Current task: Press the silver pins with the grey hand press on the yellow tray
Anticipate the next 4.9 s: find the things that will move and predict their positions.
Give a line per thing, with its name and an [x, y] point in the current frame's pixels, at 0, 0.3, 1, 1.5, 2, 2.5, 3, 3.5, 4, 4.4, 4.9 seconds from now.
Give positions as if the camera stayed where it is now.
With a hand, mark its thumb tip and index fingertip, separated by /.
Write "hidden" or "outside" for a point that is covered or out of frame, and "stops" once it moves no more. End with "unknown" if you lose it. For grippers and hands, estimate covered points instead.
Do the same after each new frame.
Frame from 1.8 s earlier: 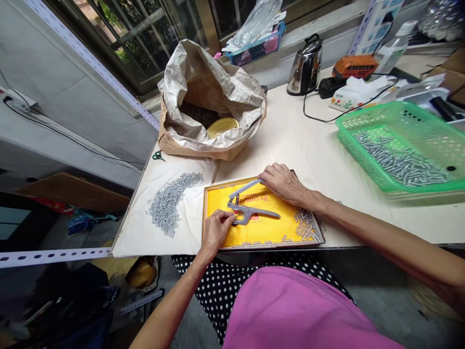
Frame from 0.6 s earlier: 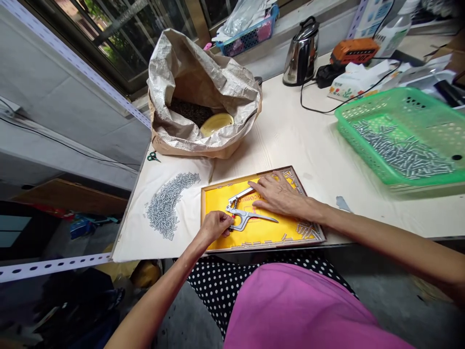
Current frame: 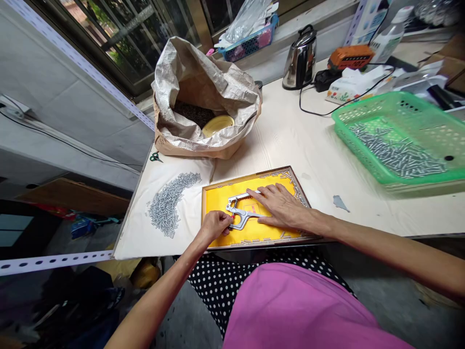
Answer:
grey metal hand press: [243, 212] [244, 213] [247, 207] [241, 214] [260, 201] [266, 204] [268, 203] [257, 215] [252, 215] [247, 212] [245, 209]
small silver pin: hidden hidden hidden hidden hidden hidden hidden hidden hidden [209, 200] [233, 218]
left hand: [232, 219]/[231, 226] [245, 221]/[241, 202] [246, 212]/[243, 209] [239, 209]/[235, 191] [239, 211]/[240, 210] [229, 220]/[230, 219] [208, 201]/[210, 193] [190, 186]/[189, 181] [189, 197]/[191, 199] [207, 202]/[208, 203] [233, 216]/[231, 219]
right hand: [257, 217]/[248, 192] [255, 216]/[244, 193] [253, 203]/[252, 207] [255, 197]/[259, 200] [288, 184]/[293, 187] [293, 182]/[300, 186] [301, 188]/[304, 189] [282, 195]/[284, 196] [274, 191]/[278, 193] [264, 188]/[270, 190] [257, 184]/[264, 184]

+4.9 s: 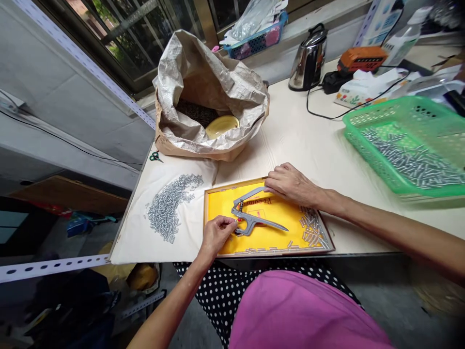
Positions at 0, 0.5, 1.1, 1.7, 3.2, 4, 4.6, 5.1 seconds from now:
left hand: [237, 222]/[235, 225] [239, 226]/[237, 228] [243, 229]/[238, 231] [240, 232]/[238, 236] [250, 215]/[247, 213] [189, 203]/[191, 201] [188, 201]/[190, 202] [186, 199]/[189, 200]
right hand: [264, 190]/[270, 189] [264, 190]/[270, 190] [259, 216]/[261, 193] [266, 232]/[256, 201] [257, 208]/[258, 209] [262, 218]/[262, 224] [273, 216]/[275, 222] [273, 217]/[273, 221]

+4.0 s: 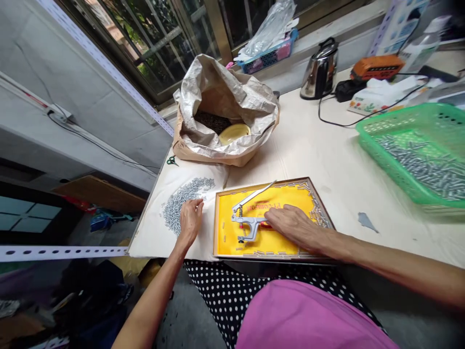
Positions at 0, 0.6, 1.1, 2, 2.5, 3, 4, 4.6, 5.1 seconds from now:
grey metal hand press: [254, 218] [263, 217] [262, 218] [255, 214] [265, 221] [266, 221] [264, 228] [266, 226] [267, 211]
small silver pin: hidden hidden hidden hidden [249, 223] [252, 229] [252, 235] hidden hidden
left hand: [201, 203]/[203, 201] [200, 202]/[201, 203] [199, 200]/[201, 201] [282, 227]/[285, 230] [249, 223]/[248, 226] [251, 229]/[251, 234] [250, 236]/[251, 243] [266, 229]/[269, 209] [264, 213]/[264, 211]
right hand: [271, 221]/[271, 227] [282, 221]/[283, 226] [282, 221]/[282, 226] [276, 193]/[275, 197] [282, 193]/[279, 195] [284, 193]/[282, 196] [280, 237]/[272, 207] [267, 229]/[259, 203] [276, 212]/[272, 215]

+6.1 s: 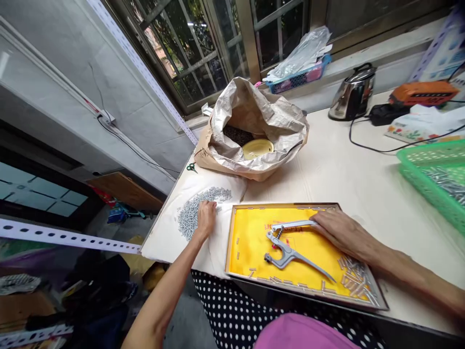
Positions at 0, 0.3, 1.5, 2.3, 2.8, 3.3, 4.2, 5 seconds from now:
small silver pin: hidden hidden [267, 250] [267, 255] [267, 256] [267, 256] [265, 259] [266, 260]
left hand: [215, 204]/[217, 206] [222, 202]/[223, 205] [266, 250]/[263, 253] [271, 257]/[267, 260] [267, 256]/[266, 260] [268, 256]/[266, 259] [265, 257]/[264, 264] [267, 259]/[261, 263]
right hand: [312, 224]/[315, 227] [309, 224]/[313, 228] [301, 223]/[304, 224] [296, 222]/[297, 222] [295, 267]/[288, 218] [298, 259]/[291, 222] [300, 267]/[291, 230] [293, 271]/[289, 226]

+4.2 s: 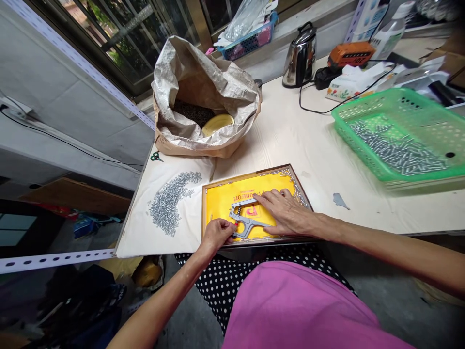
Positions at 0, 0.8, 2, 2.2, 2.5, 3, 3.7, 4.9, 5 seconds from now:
grey metal hand press: [247, 220] [247, 221] [246, 211] [246, 211] [249, 207] [241, 209] [252, 197] [249, 208] [249, 208]
left hand: [236, 226]/[235, 232] [237, 227]/[233, 231] [240, 216]/[242, 202] [246, 213]/[244, 200] [249, 208]/[248, 208] [245, 208]/[242, 191] [227, 213]/[230, 209] [230, 216]/[230, 217] [235, 218]/[235, 220]
right hand: [264, 225]/[254, 197] [258, 230]/[253, 194] [260, 207]/[245, 193] [259, 203]/[249, 198] [260, 202]/[256, 206] [250, 213]/[245, 194] [268, 200]/[268, 200] [268, 209]/[264, 213] [267, 209]/[263, 213]

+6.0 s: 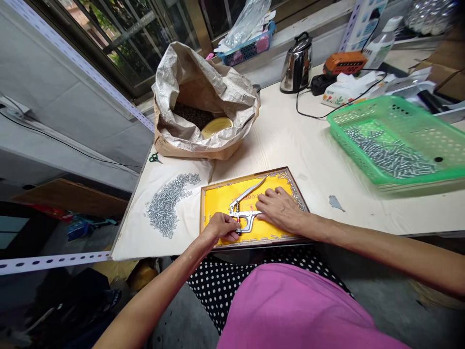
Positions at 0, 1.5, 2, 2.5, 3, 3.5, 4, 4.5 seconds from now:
grey metal hand press: [248, 212] [255, 206] [241, 214] [243, 216] [243, 216] [241, 215] [241, 217] [240, 224]
small silver pin: hidden hidden hidden hidden [193, 192] [229, 221] [230, 224] [230, 232]
left hand: [244, 224]/[239, 229] [256, 208]/[254, 206] [271, 227]/[267, 229] [187, 194]/[190, 197] [192, 194]/[194, 195] [228, 220]/[227, 225] [232, 226]/[228, 233] [230, 232]/[228, 239]
right hand: [257, 213]/[260, 208] [261, 205]/[264, 206] [264, 190]/[265, 193] [266, 191]/[262, 196] [266, 191]/[264, 196] [262, 186]/[260, 192] [261, 188]/[260, 194] [255, 225]/[252, 196]

